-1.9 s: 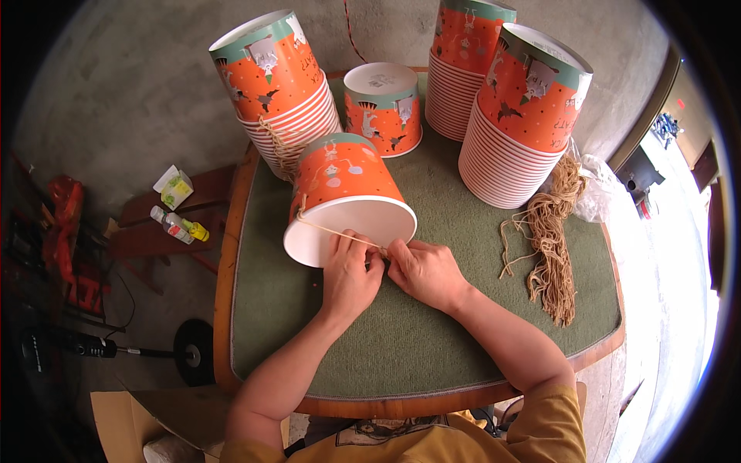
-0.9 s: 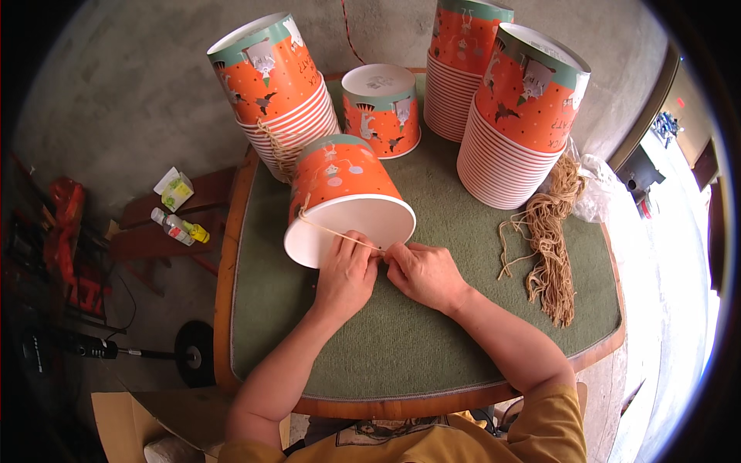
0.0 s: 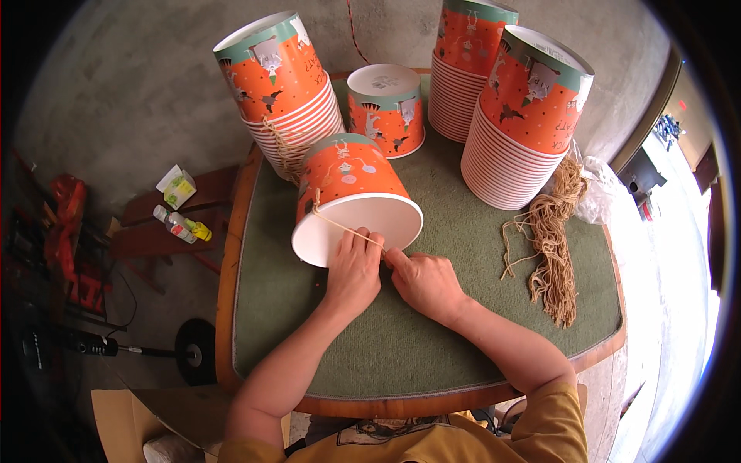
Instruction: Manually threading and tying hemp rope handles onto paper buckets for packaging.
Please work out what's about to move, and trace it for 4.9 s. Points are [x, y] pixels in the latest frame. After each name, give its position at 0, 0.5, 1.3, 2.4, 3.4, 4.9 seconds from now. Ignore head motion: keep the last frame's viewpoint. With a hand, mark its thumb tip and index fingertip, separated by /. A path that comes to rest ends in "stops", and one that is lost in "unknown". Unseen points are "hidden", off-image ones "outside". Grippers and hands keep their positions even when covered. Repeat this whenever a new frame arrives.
orange paper bucket: [353, 199] [353, 199] [350, 196] [351, 194] [351, 201] [366, 185]
hemp rope handle: [348, 229] [347, 228] [346, 221] [359, 220] [347, 235] [440, 151]
left hand: [370, 258]/[377, 243] [372, 260]/[377, 242] [369, 252]/[374, 239] [374, 242]/[374, 233] [373, 255]/[375, 243] [355, 256]/[354, 245]
right hand: [399, 271]/[396, 261] [395, 275]/[384, 260] [391, 266]/[382, 253] [392, 259]/[382, 246] [391, 271]/[383, 261] [444, 179]/[464, 174]

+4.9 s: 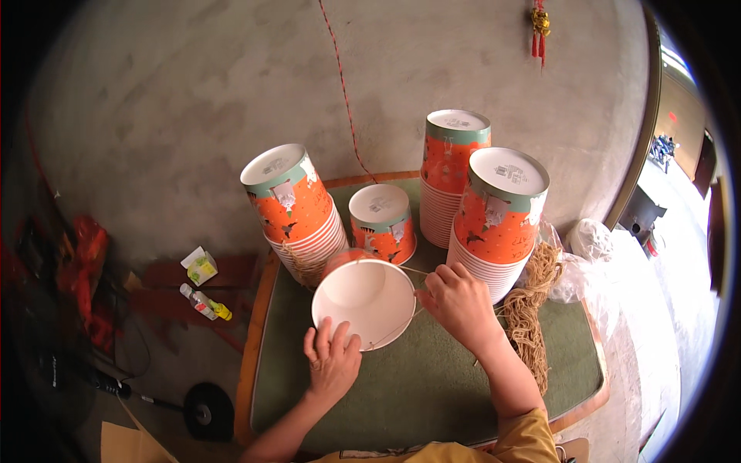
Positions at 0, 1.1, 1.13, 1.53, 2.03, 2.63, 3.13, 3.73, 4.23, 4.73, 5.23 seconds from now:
orange paper bucket: [361, 299] [380, 281] [380, 280] [364, 292] [361, 253] [345, 260] [339, 261] [264, 252] [276, 156] [315, 95] [263, 145]
hemp rope handle: [417, 273] [399, 264] [399, 264] hidden hidden hidden hidden [340, 302] [345, 236] [351, 169] hidden
left hand: [354, 349]/[353, 342] [351, 301]/[361, 272] [352, 301]/[361, 267] [317, 278]/[310, 252] [329, 308]/[288, 235] [344, 307]/[272, 262] [329, 302]/[260, 261] [187, 273]/[192, 213] [213, 144]/[210, 103] [286, 78]/[256, 55] [228, 125]/[216, 111]
right hand: [420, 295]/[435, 289] [394, 321]/[394, 305] [394, 319]/[394, 305] [405, 284]/[400, 281] [431, 259]/[420, 255] [405, 274]/[404, 274] [395, 281]/[394, 282] [388, 290]/[374, 298] [394, 286]/[370, 291] [380, 301]/[358, 309] [372, 307]/[352, 315]

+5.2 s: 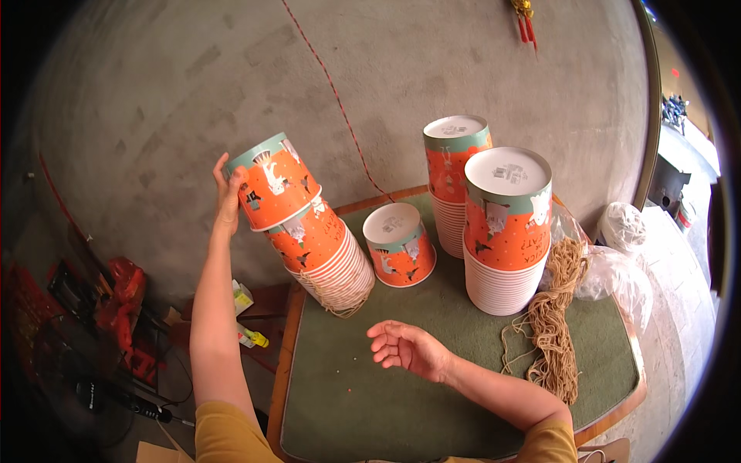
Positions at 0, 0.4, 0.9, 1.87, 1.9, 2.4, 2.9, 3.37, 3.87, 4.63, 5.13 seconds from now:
orange paper bucket: [273, 182] [281, 197] [290, 208] [296, 215] [295, 214] [292, 212] [295, 216] [281, 191] [280, 182] [293, 215] [295, 216]
left hand: [236, 169]/[226, 156] [239, 188]/[232, 175] [254, 205]/[240, 185] [294, 209]/[245, 196] [292, 209]/[244, 195] [266, 218]/[236, 193] [279, 223]/[243, 199] [266, 191]/[230, 174] [269, 183]/[230, 157] [269, 224]/[241, 192] [270, 226]/[246, 192]

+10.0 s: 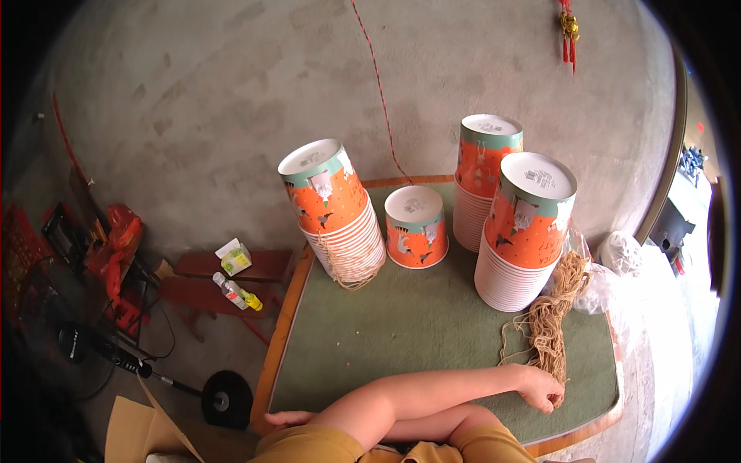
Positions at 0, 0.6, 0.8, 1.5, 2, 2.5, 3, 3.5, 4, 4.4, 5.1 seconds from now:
orange paper bucket: [416, 226] [416, 226] [416, 226] [416, 226] [417, 225] [424, 244] [425, 259] [419, 261] [421, 260] stops
left hand: [546, 413]/[549, 406] [547, 410]/[552, 404] [534, 407]/[542, 400] [450, 324]/[439, 300] [446, 314]/[431, 293] [419, 293]/[405, 277] [402, 299]/[398, 287] [396, 298]/[396, 292] [400, 298]/[399, 293] [406, 301]/[405, 291] [413, 305]/[412, 291]
right hand: [321, 380]/[321, 392] [307, 380]/[310, 392] [304, 380]/[309, 393] [444, 252]/[451, 238] [432, 228]/[436, 215] [462, 260]/[467, 256] [455, 288]/[455, 288] [450, 287]/[450, 289] [453, 288]/[453, 288] [458, 289]/[460, 286] [459, 289]/[458, 282]

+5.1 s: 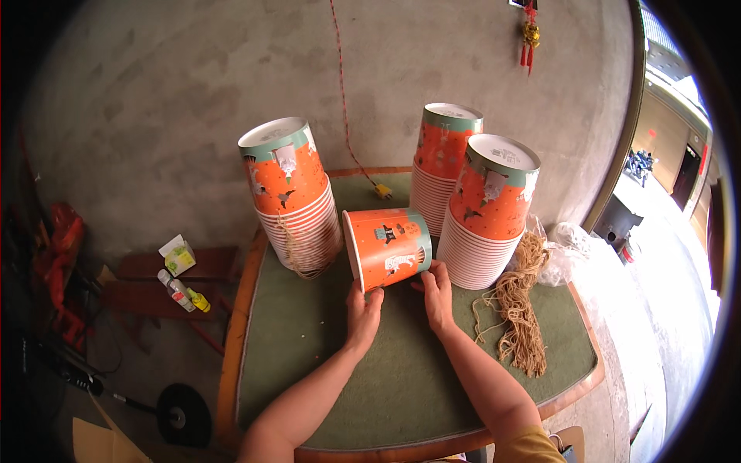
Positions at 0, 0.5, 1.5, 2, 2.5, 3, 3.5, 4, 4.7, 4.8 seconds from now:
orange paper bucket: [387, 248] [391, 248] [386, 250] [387, 250] [386, 249] [385, 253] [385, 254] [385, 252] [372, 262] [371, 265]
left hand: [378, 290]/[376, 276] [382, 291]/[379, 281] [379, 294]/[376, 278] [379, 293]/[377, 279] [370, 287]/[366, 283] [365, 295]/[361, 289] [362, 298]/[359, 287] [354, 295]/[356, 285] [338, 282]/[329, 267] [331, 279]/[326, 266]
right hand: [424, 271]/[422, 265] [428, 274]/[426, 268] [423, 274]/[423, 267] [424, 275]/[422, 270] [422, 275]/[422, 267] [420, 283]/[420, 278] [420, 285]/[419, 279] [416, 286]/[421, 280] [395, 319]/[400, 304] [393, 322]/[395, 302]

